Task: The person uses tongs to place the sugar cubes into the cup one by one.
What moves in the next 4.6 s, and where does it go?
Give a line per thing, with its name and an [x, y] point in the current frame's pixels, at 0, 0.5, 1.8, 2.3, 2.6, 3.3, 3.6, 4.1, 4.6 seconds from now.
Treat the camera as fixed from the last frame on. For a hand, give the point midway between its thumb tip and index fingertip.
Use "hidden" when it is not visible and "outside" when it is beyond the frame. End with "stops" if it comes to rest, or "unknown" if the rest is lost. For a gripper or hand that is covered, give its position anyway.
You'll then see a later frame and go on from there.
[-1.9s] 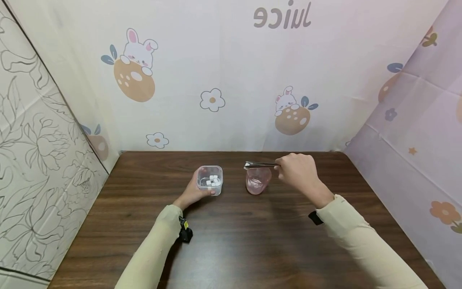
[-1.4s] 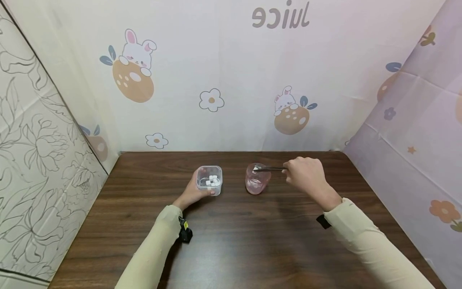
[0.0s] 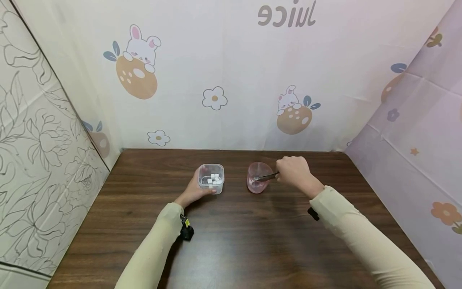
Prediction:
metal tongs: [268, 177] [267, 177] [262, 163] [244, 165] [233, 166] [222, 170] [220, 172] [219, 173] [216, 174]
right hand: [286, 177] [284, 177] [284, 164] [263, 165] [251, 166] [244, 172] [241, 172] [238, 170] [233, 169]

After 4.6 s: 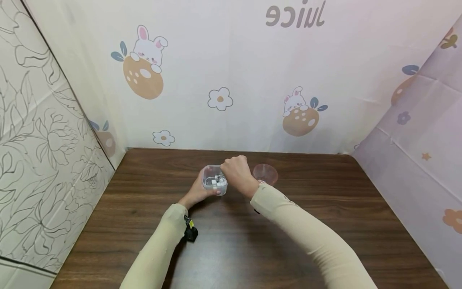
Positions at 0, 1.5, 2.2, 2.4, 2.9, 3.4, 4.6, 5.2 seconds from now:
metal tongs: [221, 175] [224, 169] [246, 162] [255, 161] [272, 164] [279, 170] [272, 179] [272, 177]
white sugar cube: [217, 177] [215, 171] [231, 163] [240, 162] [257, 164] [265, 171] [261, 182] hidden
right hand: [237, 171] [250, 167] [274, 167] [285, 167] [300, 171] [306, 177] [291, 179] [292, 177]

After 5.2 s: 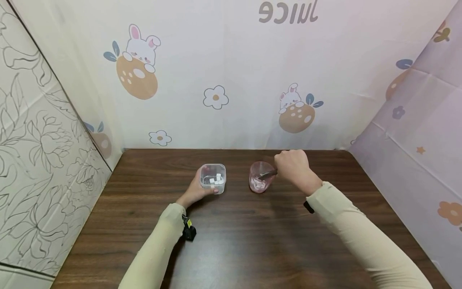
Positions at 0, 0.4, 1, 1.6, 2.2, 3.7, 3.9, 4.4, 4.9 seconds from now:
metal tongs: [269, 174] [269, 165] [253, 163] [234, 166] [221, 173] [218, 177] [219, 176] [221, 172] [233, 170]
white sugar cube: [212, 181] [212, 181] [212, 181] [212, 181] [212, 181] [211, 179] [210, 178] [211, 174] [221, 171]
right hand: [288, 174] [294, 165] [280, 165] [256, 168] [243, 174] [238, 174] [240, 175] [243, 173] [258, 172]

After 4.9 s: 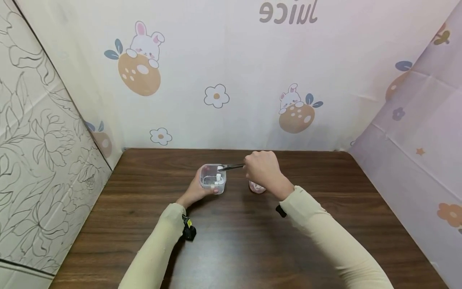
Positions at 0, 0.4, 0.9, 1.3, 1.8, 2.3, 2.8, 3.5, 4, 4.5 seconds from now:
metal tongs: [232, 167] [241, 161] [259, 160] [269, 161] [270, 169] [268, 172] [267, 173] [268, 169] [267, 163] [251, 164]
white sugar cube: [220, 168] [228, 162] [247, 159] [256, 161] [257, 169] [256, 173] [256, 175] hidden hidden hidden
right hand: [256, 169] [266, 165] [285, 164] [295, 167] [294, 174] [290, 175] [288, 176] [292, 172] [293, 167] [280, 168]

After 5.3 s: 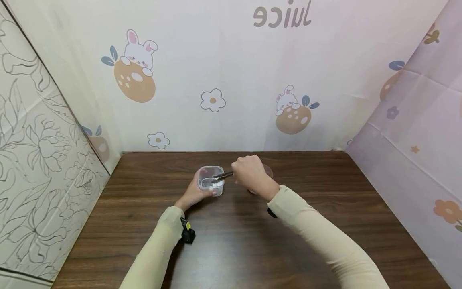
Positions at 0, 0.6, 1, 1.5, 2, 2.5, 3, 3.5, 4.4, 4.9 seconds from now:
metal tongs: [224, 176] [221, 181] [220, 181] [219, 182] [217, 180] [223, 177] [234, 170] [249, 165] [271, 163] [271, 171]
white sugar cube: [215, 185] [215, 185] [215, 185] [214, 185] [209, 184] [213, 181] [222, 173] [235, 168] [258, 165] [259, 174]
right hand: [245, 176] [237, 179] [236, 175] [235, 176] [238, 172] [246, 175] [260, 169] [277, 166] [297, 168] [295, 174]

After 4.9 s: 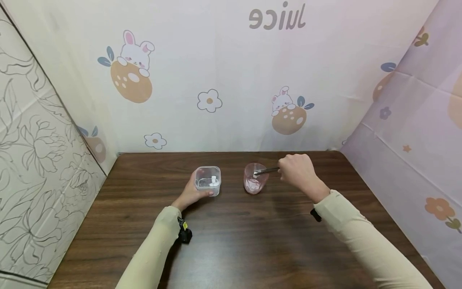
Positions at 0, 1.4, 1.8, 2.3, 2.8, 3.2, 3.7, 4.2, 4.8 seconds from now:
metal tongs: [267, 170] [266, 172] [266, 168] [260, 163] [245, 164] [234, 167] [224, 171] [220, 174] [217, 179]
right hand: [291, 173] [288, 173] [291, 170] [284, 166] [274, 166] [260, 168] [246, 172] [241, 174] [236, 173]

